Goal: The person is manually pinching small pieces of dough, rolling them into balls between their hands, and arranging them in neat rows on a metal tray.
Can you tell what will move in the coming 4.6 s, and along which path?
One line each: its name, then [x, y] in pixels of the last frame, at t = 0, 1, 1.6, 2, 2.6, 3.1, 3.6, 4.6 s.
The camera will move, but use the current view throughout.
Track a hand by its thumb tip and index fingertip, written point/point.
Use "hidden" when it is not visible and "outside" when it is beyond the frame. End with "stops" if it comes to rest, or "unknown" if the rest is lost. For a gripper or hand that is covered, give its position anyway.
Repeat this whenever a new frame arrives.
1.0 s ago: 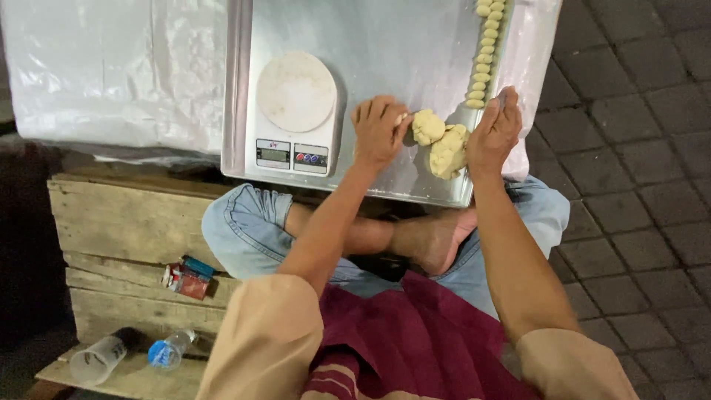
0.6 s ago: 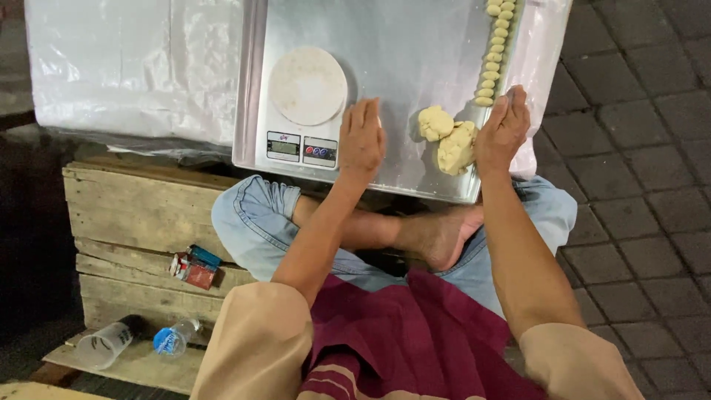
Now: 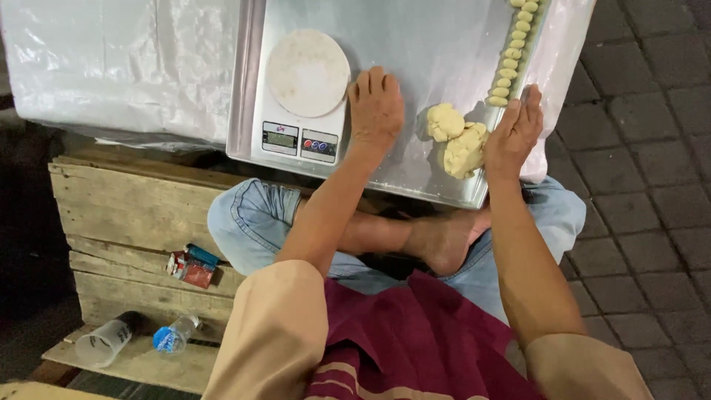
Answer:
smooth pale yellow dough piece: hidden [393, 110] hidden hidden hidden hidden [413, 57] [389, 55]
left hand: [393, 90]/[391, 79] [403, 125]/[392, 90] [420, 106]/[401, 109] [427, 64]/[406, 22] [426, 119]/[403, 69] [268, 44]/[242, 31] [274, 36]/[237, 27] [289, 48]/[246, 30]
right hand: [513, 104]/[525, 88] [518, 98]/[519, 83] [516, 97]/[515, 83] [513, 99]/[509, 84] [518, 90]/[531, 71] [360, 121]/[364, 105] [424, 16]/[432, 0] [386, 38]/[385, 36]

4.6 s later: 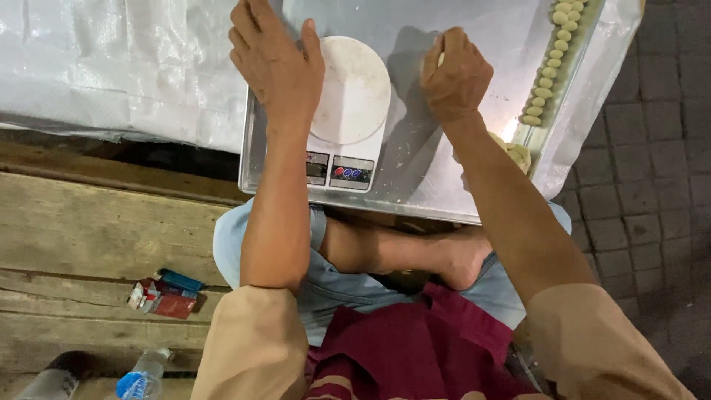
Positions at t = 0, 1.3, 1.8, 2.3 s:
smooth pale yellow dough piece: [438, 64] hidden [442, 88] [448, 67]
left hand: [308, 25]/outside [313, 38]/outside [312, 42]/[255, 2] [316, 44]/[258, 1]
right hand: [437, 43]/[438, 42] [425, 60]/[434, 85] [453, 79]/[448, 56] [436, 44]/[440, 60]

